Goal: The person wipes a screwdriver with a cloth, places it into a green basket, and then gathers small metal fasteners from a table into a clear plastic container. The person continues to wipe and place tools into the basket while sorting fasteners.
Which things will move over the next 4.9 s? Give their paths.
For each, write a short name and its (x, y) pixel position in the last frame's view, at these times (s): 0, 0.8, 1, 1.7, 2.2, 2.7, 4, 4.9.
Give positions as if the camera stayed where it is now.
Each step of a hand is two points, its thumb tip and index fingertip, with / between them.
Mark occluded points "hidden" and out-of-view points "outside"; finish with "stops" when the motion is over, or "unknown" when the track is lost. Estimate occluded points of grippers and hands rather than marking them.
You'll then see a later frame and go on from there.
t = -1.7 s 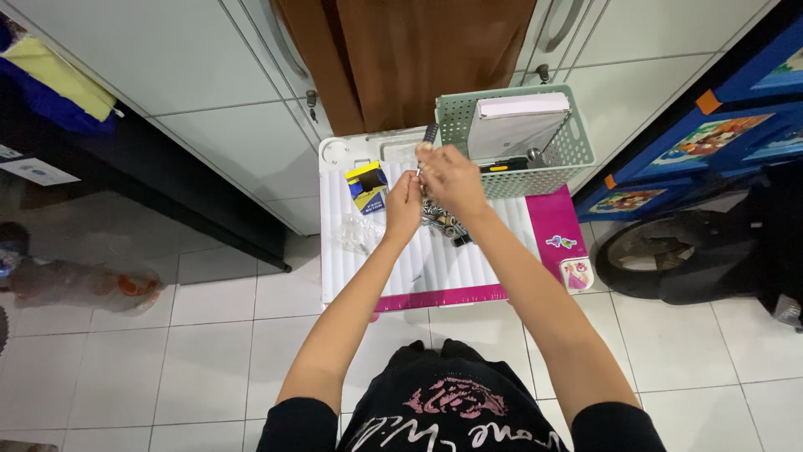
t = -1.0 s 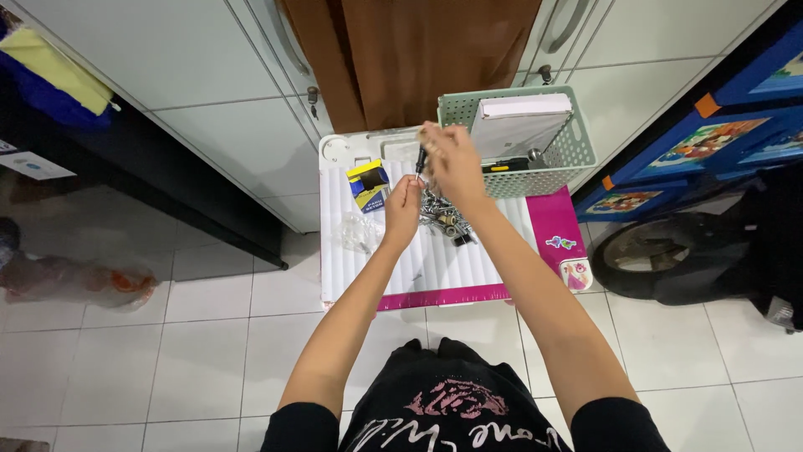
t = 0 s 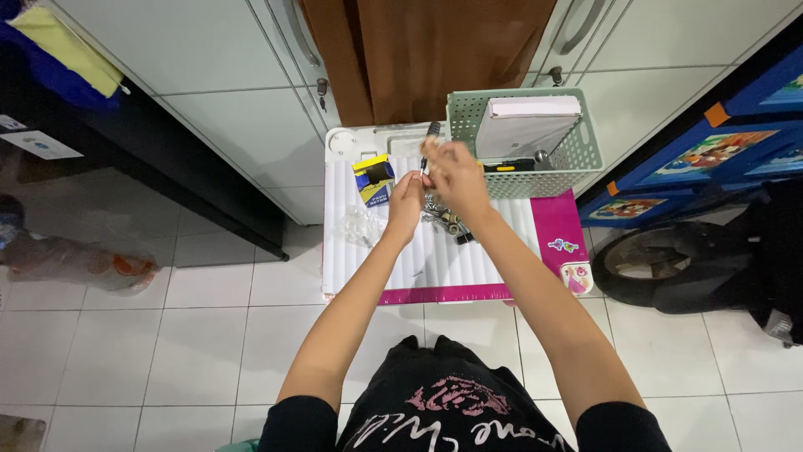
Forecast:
beige checked cloth: (435, 169) (452, 162) (454, 165) (460, 156) (440, 159) (463, 148) (438, 160) (440, 159)
right hand: (433, 167)/(423, 145) (449, 131)/(452, 117) (446, 137)/(447, 129) (469, 137)/(471, 120) (436, 162)/(425, 141) (479, 132)/(470, 105) (436, 162)/(426, 138) (443, 153)/(438, 121)

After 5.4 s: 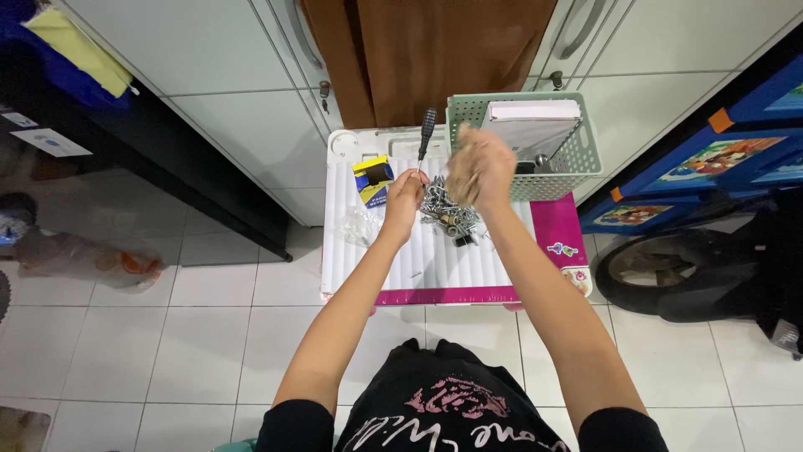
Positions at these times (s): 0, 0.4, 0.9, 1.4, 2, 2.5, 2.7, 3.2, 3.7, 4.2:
black-handled screwdriver: (425, 138) (440, 142) (430, 136) (435, 144) (416, 141) (423, 149) (420, 140) (437, 144) (438, 150) (427, 137)
beige checked cloth: (463, 168) (452, 163) (437, 180) (444, 160) (438, 186) (430, 174) (430, 194) (445, 160) (462, 165) (437, 182)
right hand: (465, 136)/(466, 125) (447, 134)/(448, 127) (429, 162)/(431, 149) (451, 132)/(445, 103) (435, 157)/(429, 171) (433, 165)/(425, 129) (428, 180)/(413, 156) (447, 140)/(450, 109) (466, 143)/(464, 121) (430, 170)/(425, 155)

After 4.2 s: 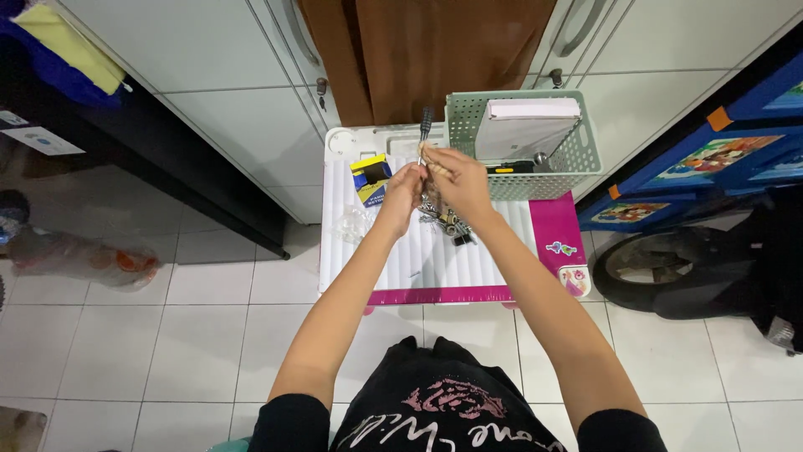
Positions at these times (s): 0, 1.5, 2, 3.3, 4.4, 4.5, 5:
black-handled screwdriver: (424, 134) (423, 148) (421, 159) (418, 168) (416, 157) stops
beige checked cloth: (434, 180) (439, 182) (452, 178) (450, 168) (434, 196) (437, 197) (434, 192)
left hand: (417, 170)/(426, 175) (425, 146)/(424, 136) (408, 138)/(412, 128) (414, 147)/(417, 137) (413, 146)/(413, 135) (402, 144)/(402, 134) (397, 141)/(392, 136)
right hand: (427, 167)/(422, 152) (421, 164)/(438, 173) (444, 149)/(445, 160) (451, 145)/(432, 128) (424, 166)/(422, 149) (427, 172)/(422, 159) (421, 174)/(422, 166)

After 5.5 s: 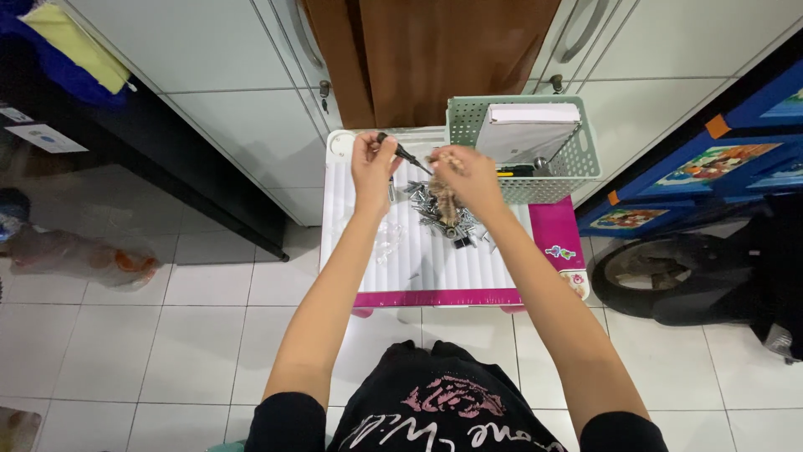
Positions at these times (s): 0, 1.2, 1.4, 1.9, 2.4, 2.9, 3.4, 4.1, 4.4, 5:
black-handled screwdriver: (406, 156) (413, 157) (412, 159) (421, 165) (414, 172) (415, 178) (423, 179) (417, 168) (419, 169) (423, 157)
beige checked cloth: (444, 192) (437, 190) (441, 198) (443, 178) (451, 162) (457, 171) (452, 161) (446, 175) (438, 188) (438, 193)
left hand: (393, 139)/(383, 138) (400, 142)/(388, 144) (399, 145)/(388, 148) (412, 151)/(407, 150) (407, 155)/(408, 142) (418, 159)/(417, 138) (424, 160)/(425, 147) (413, 144)/(415, 133) (415, 144)/(417, 133) (416, 140)/(420, 128)
right hand: (436, 163)/(430, 156) (426, 170)/(427, 154) (432, 175)/(431, 163) (431, 164)/(422, 143) (449, 141)/(443, 125) (452, 147)/(443, 135) (453, 139)/(446, 124) (442, 158)/(436, 143) (427, 176)/(418, 161) (438, 187)/(425, 173)

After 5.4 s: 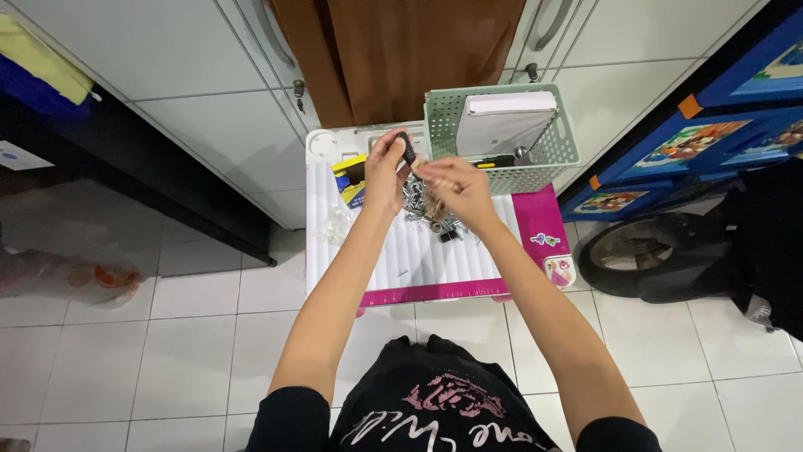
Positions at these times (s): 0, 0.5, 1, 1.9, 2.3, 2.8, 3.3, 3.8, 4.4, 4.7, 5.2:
black-handled screwdriver: (410, 157) (402, 162) (449, 165) (475, 174) (479, 174) (485, 171) (488, 164) (495, 140) (510, 125) (514, 122) (507, 127)
beige checked cloth: (435, 198) (483, 196) (503, 210) (505, 227) (510, 233) stops
left hand: (402, 140)/(404, 131) (388, 138)/(390, 130) (433, 144)/(434, 135) (457, 155)/(457, 148) (463, 156)/(463, 148) (474, 150)/(473, 142) (482, 140)/(478, 124) (483, 146)/(485, 138) (486, 142)/(491, 133) (485, 129)/(490, 126) (482, 132)/(490, 133)
right hand: (431, 184)/(421, 168) (487, 180)/(474, 168) (505, 200)/(499, 187) (507, 223)/(503, 206) (514, 181)/(510, 172) (486, 165)/(486, 145) (487, 157)/(490, 122) (498, 135)/(500, 107) (528, 117)/(534, 104) (534, 123)/(531, 110) (528, 130)/(522, 126)

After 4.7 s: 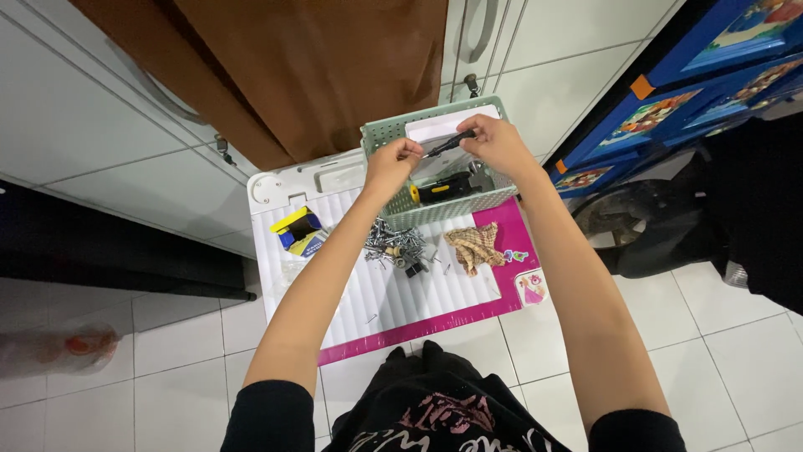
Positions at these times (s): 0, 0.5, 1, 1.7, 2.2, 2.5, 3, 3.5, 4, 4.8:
black-handled screwdriver: (445, 146) (442, 146) (443, 160) (443, 165) (444, 167) (442, 166) (441, 164) (441, 162) (442, 164) (443, 171)
left hand: (417, 157)/(422, 152) (416, 158)/(425, 157) (424, 171)/(429, 168) (420, 184)/(425, 176) (420, 182)/(424, 173) (421, 185)/(422, 173) (423, 186)/(421, 173) (423, 186)/(421, 172) (421, 184)/(419, 171) (424, 185)/(418, 178)
right hand: (466, 144)/(461, 130) (464, 147)/(459, 142) (465, 151)/(463, 148) (468, 163)/(463, 162) (466, 165)/(462, 163) (465, 166)/(461, 162) (467, 166)/(464, 158) (465, 162)/(464, 163) (469, 159)/(468, 155) (468, 154)/(464, 156)

